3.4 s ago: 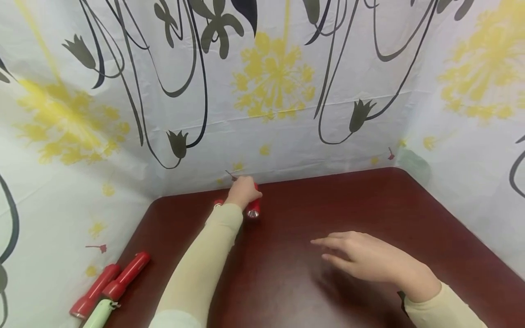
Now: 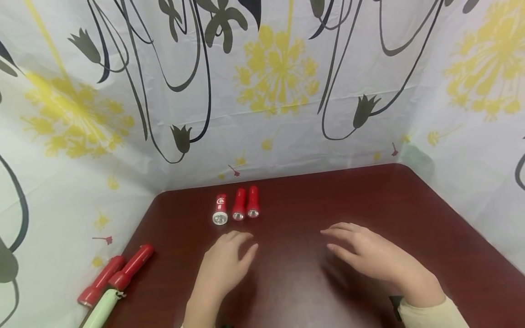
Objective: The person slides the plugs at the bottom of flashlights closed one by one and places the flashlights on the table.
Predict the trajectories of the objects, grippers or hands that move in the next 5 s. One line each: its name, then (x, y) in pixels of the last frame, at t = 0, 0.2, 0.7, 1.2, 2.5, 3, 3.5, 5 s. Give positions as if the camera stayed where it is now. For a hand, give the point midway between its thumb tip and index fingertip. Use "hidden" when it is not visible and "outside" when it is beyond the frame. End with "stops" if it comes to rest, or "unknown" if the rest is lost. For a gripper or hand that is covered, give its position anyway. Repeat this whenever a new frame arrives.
pale green flashlight: (103, 310) (103, 310) (103, 310) (103, 310) hidden hidden hidden (202, 214)
right hand: (329, 242) (329, 242) (330, 244) (330, 245) (318, 254) (320, 252) (323, 251) (317, 230)

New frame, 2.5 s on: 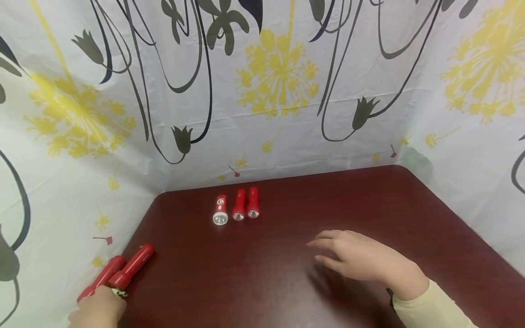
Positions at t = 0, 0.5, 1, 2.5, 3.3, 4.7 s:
pale green flashlight: hidden hidden hidden (203, 213) (258, 233) (266, 238)
right hand: (317, 253) (320, 252) (323, 251) (317, 229) (309, 235) (307, 247)

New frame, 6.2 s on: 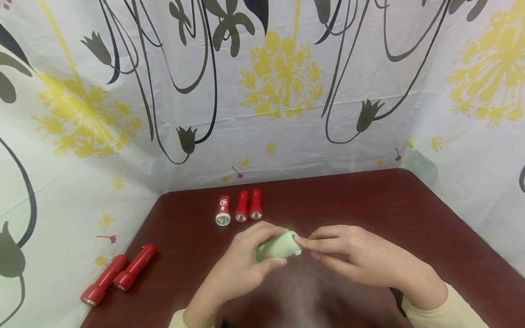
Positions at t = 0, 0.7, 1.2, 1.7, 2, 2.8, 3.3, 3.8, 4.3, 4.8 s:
pale green flashlight: (276, 248) (277, 248) (269, 247) (263, 208) (266, 191) (274, 208) (279, 209) (275, 208) (275, 203) (275, 203)
left hand: (293, 249) (290, 246) (281, 234) (274, 192) (276, 174) (281, 193) (285, 194) (287, 188) (286, 189) (281, 218)
right hand: (311, 253) (313, 248) (316, 248) (318, 249) (318, 249) (319, 259) (320, 258) (317, 255) (314, 242) (317, 241)

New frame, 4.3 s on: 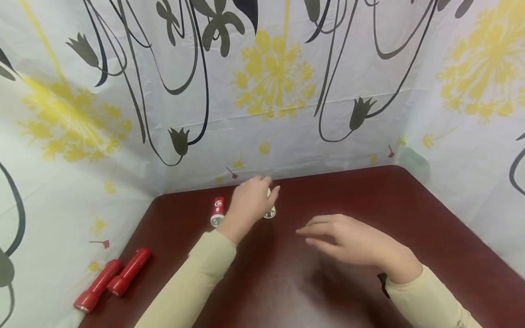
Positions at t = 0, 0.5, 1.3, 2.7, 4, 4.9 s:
long red flashlight: (130, 271) (130, 271) (130, 271) (109, 285) (146, 260) (213, 235)
left hand: (279, 189) (273, 219) (255, 240) (155, 257) (162, 260) (221, 221)
right hand: (307, 242) (310, 241) (305, 251) (261, 284) (265, 294) (285, 242)

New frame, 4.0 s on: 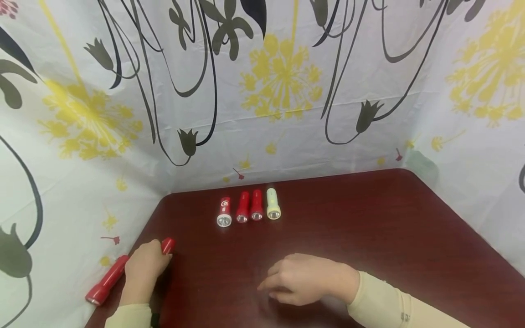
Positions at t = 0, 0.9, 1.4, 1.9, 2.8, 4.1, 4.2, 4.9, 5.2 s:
long red flashlight: (156, 256) (220, 234) (247, 243) (255, 242) (260, 249) (262, 252) (263, 253) (266, 253) (269, 257)
left hand: (170, 257) (228, 220) (262, 233) (271, 236) (277, 248) (280, 253) (280, 254) (284, 255) (289, 257)
right hand: (270, 293) (290, 242) (295, 239) (298, 244) (299, 255) (299, 262) stops

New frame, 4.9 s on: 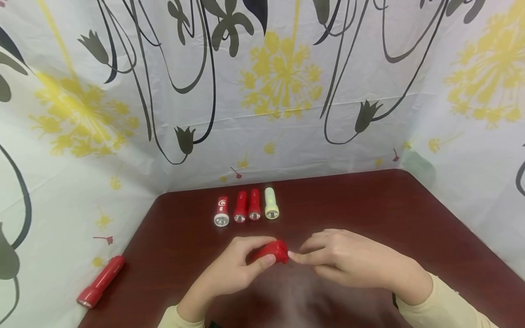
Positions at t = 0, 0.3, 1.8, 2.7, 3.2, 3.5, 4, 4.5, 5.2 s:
long red flashlight: (270, 253) (274, 256) (271, 257) (286, 194) (290, 204) (290, 207) (290, 206) (289, 204) (290, 200)
left hand: (286, 255) (291, 257) (286, 236) (290, 183) (296, 189) (296, 192) (296, 195) (296, 193) (287, 198)
right hand: (306, 263) (304, 260) (324, 253) (333, 256) (336, 259) (337, 259) (336, 260) (336, 260) (339, 251)

